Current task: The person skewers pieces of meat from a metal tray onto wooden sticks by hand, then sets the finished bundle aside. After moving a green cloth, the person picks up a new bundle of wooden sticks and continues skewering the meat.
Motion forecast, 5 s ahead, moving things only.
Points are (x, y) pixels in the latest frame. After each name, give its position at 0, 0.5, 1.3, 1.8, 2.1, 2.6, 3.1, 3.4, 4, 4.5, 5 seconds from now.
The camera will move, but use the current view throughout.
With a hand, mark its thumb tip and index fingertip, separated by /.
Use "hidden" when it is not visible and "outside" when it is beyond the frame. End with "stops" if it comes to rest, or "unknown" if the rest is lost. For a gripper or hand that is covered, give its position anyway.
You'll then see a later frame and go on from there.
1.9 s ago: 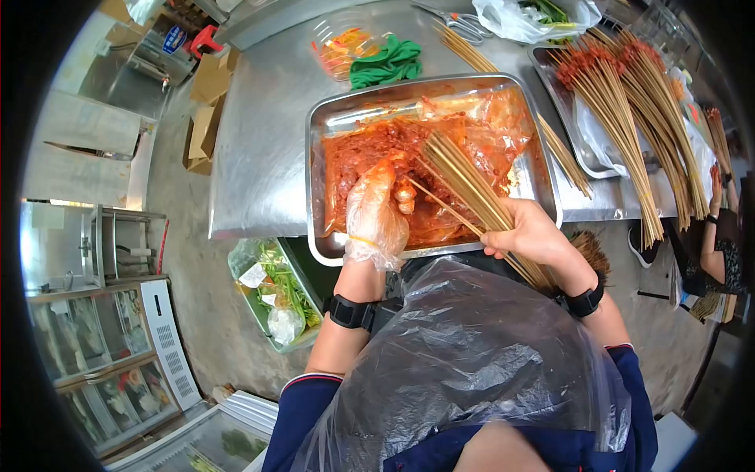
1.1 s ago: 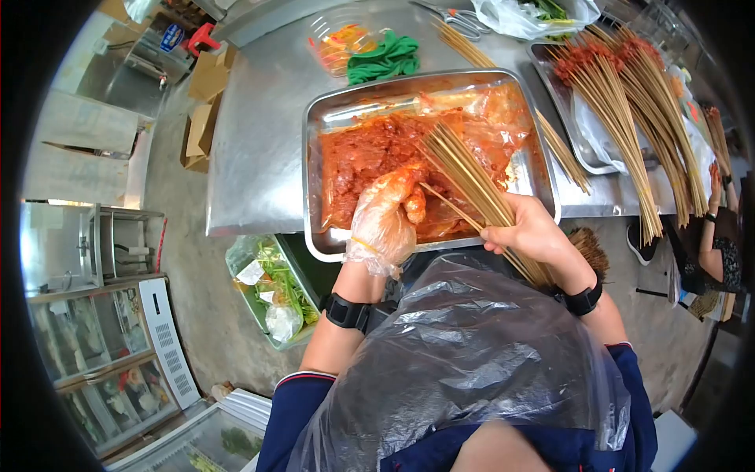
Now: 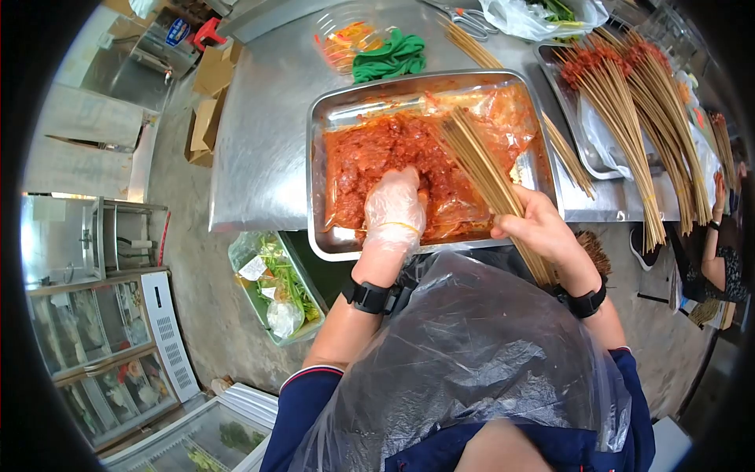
bundle of wooden skewers: (498, 194) (493, 193) (489, 201) (490, 203) (487, 203) (490, 196) (498, 193) (494, 193) (485, 200) stops
piece of marinated meat: hidden (404, 163) (404, 152) (409, 159) (435, 179) (433, 173) hidden hidden hidden hidden hidden
piece of marinated meat: hidden hidden hidden hidden hidden hidden hidden hidden (393, 147) (404, 150) (427, 172)
left hand: (416, 191)/(411, 180) (397, 169)/(402, 162) (392, 165)/(403, 154) (400, 171)/(409, 159) (425, 184)/(433, 176) (425, 176)/(429, 169) (421, 177)/(424, 172) (440, 200)/(430, 194) (378, 155)/(393, 147) (389, 163)/(397, 153) (420, 174)/(423, 166)
right hand: (500, 218)/(488, 205) (490, 223)/(490, 211) (487, 231)/(484, 217) (488, 235)/(486, 220) (484, 234)/(483, 221) (485, 228)/(485, 213) (500, 222)/(486, 207) (495, 220)/(483, 204) (482, 228)/(481, 213) (479, 229)/(479, 218) (483, 228)/(482, 209)

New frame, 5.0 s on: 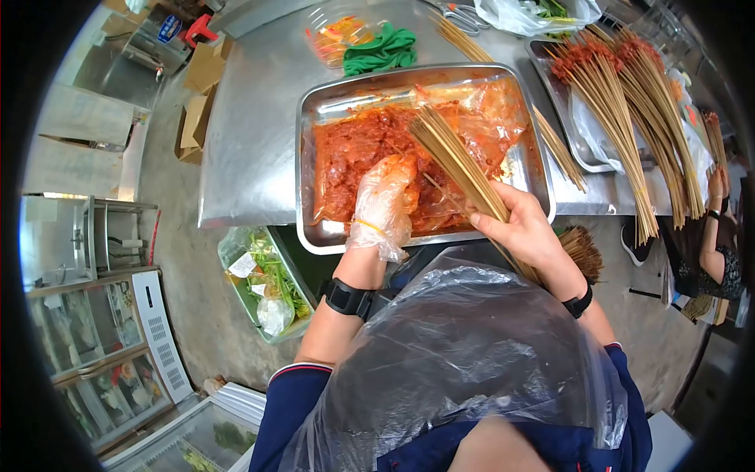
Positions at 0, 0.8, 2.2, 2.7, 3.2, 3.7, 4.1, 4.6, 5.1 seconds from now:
bundle of wooden skewers: (475, 186) (478, 187) (473, 198) (478, 188) (498, 183) (493, 187) (481, 195) stops
piece of marinated meat: hidden hidden (391, 155) (417, 170) hidden hidden hidden hidden hidden
piece of marinated meat: hidden hidden hidden hidden hidden (415, 170) (390, 139) (395, 137) (395, 135)
left hand: (409, 165)/(413, 157) (404, 186)/(396, 174) (377, 167)/(382, 155) (406, 163)/(402, 157) (418, 164)/(419, 153) (422, 187)/(419, 179) (373, 151)/(384, 142) (381, 149)/(392, 139) (380, 151)/(388, 137)
right hand: (474, 219)/(473, 200) (479, 215)/(469, 196) (473, 227)/(469, 212) (477, 216)/(476, 200) (491, 203)/(482, 187) (494, 214)/(483, 192) (487, 223)/(484, 208) (485, 222)/(484, 210) (485, 225)/(484, 215)

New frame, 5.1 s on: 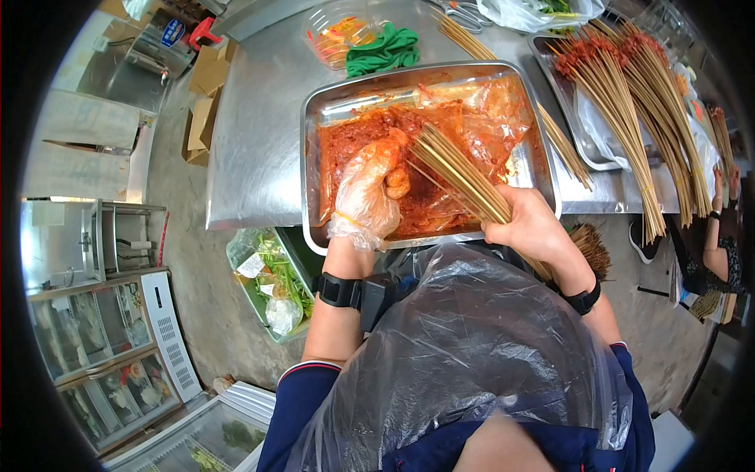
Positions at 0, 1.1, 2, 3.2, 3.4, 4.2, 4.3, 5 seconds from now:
piece of marinated meat: (398, 137) (428, 168) hidden hidden hidden hidden hidden hidden
piece of marinated meat: hidden hidden hidden (405, 151) (392, 149) (402, 144) (404, 146) (423, 168)
left hand: (383, 153)/(391, 139) (422, 167)/(424, 159) (447, 192)/(439, 183) (390, 160)/(397, 156) (377, 149)/(388, 143) (392, 159)/(398, 147) (393, 162)/(397, 151) (417, 178)/(418, 174)
right hand: (489, 226)/(489, 215) (481, 226)/(476, 205) (498, 221)/(485, 197) (489, 225)/(482, 204) (486, 226)/(480, 206) (484, 224)/(484, 210) (484, 225)/(484, 211) (485, 221)/(481, 195)

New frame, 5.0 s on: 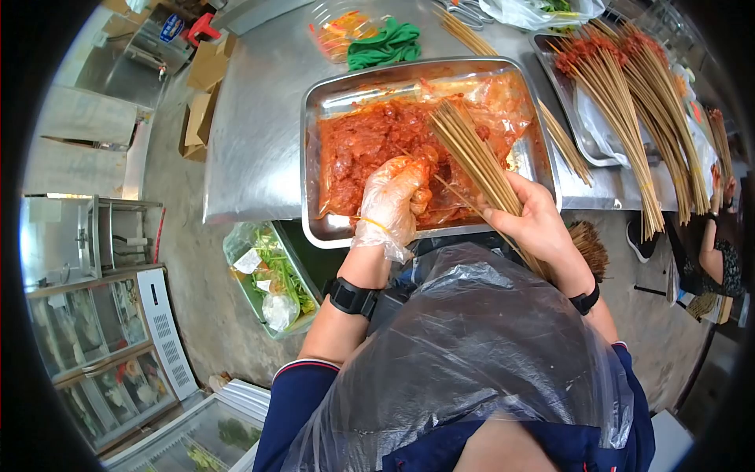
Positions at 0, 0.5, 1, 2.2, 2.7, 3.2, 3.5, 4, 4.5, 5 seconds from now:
bundle of wooden skewers: (492, 185) (524, 166) (518, 176) (518, 176) (521, 178) stops
left hand: (420, 169)/(421, 166) (414, 185)/(416, 168) (440, 194)/(437, 184) (432, 180)/(448, 152) (438, 187)/(433, 177) (448, 155)/(447, 140) (442, 163)/(433, 157) (437, 131)/(435, 118) (431, 154)/(425, 151) (452, 126)/(443, 127)
right hand: (487, 213)/(483, 187) (518, 186)/(513, 170) (511, 194)/(504, 176) stops

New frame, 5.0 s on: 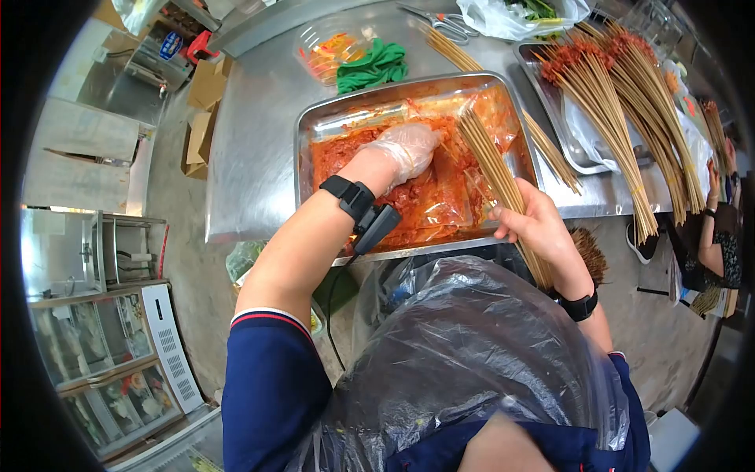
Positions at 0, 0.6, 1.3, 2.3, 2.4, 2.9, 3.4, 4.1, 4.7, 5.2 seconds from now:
bundle of wooden skewers: (507, 192) (507, 196) (491, 202) (500, 199) (502, 200) stops
pile of red marinated meat: (347, 158) (353, 161) (356, 171) (361, 170) (361, 170) (360, 170) (358, 171) (361, 175) (367, 161) (363, 168)
left hand: (437, 145)/(429, 146) (392, 206)/(404, 195) (409, 213)/(412, 205) (425, 216)/(423, 213) (414, 218)/(412, 211) (433, 211)/(431, 208) (435, 221)/(423, 203) (441, 226)/(435, 210) (385, 212)/(386, 205) (419, 232)/(422, 225)
right hand: (498, 211)/(493, 192) (497, 215)/(492, 199) (485, 222)/(475, 197) (496, 217)/(487, 191) (497, 217)/(486, 192) (498, 217)/(487, 194) (498, 218)/(488, 194) (497, 217)/(486, 193) (497, 217)/(486, 191) (500, 219)/(493, 198)

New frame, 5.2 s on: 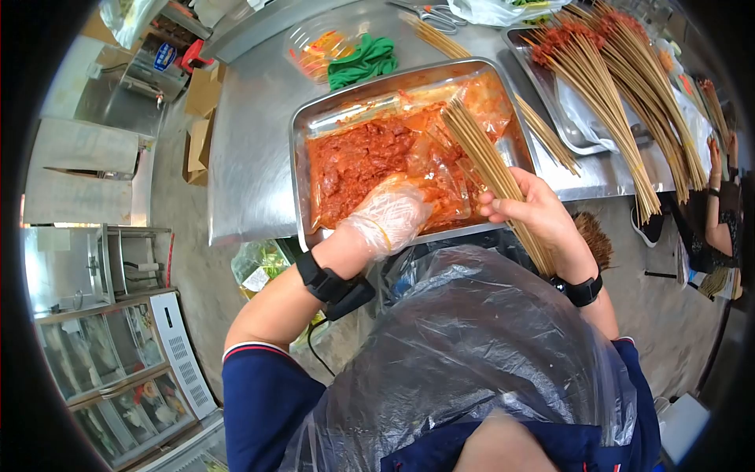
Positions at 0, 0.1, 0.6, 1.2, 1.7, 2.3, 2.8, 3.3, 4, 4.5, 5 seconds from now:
bundle of wooden skewers: (501, 183) (503, 182) (514, 177) (513, 176) (511, 176) (512, 178) (516, 185) (516, 186) (514, 196) (506, 179) (494, 179)
pile of red marinated meat: (357, 160) (358, 161) (354, 159) (353, 160) (358, 162) (371, 186) (371, 167) (385, 156) (366, 160) stops
left hand: (417, 221)/(419, 214) (410, 223)/(416, 214) (420, 186)/(427, 169) (429, 184)/(438, 166) (443, 186)/(438, 185) (408, 133)/(403, 129) (399, 156)/(399, 148) (413, 171)/(411, 158) (398, 187)/(409, 165) (360, 195)/(366, 181) (364, 226)/(363, 220)

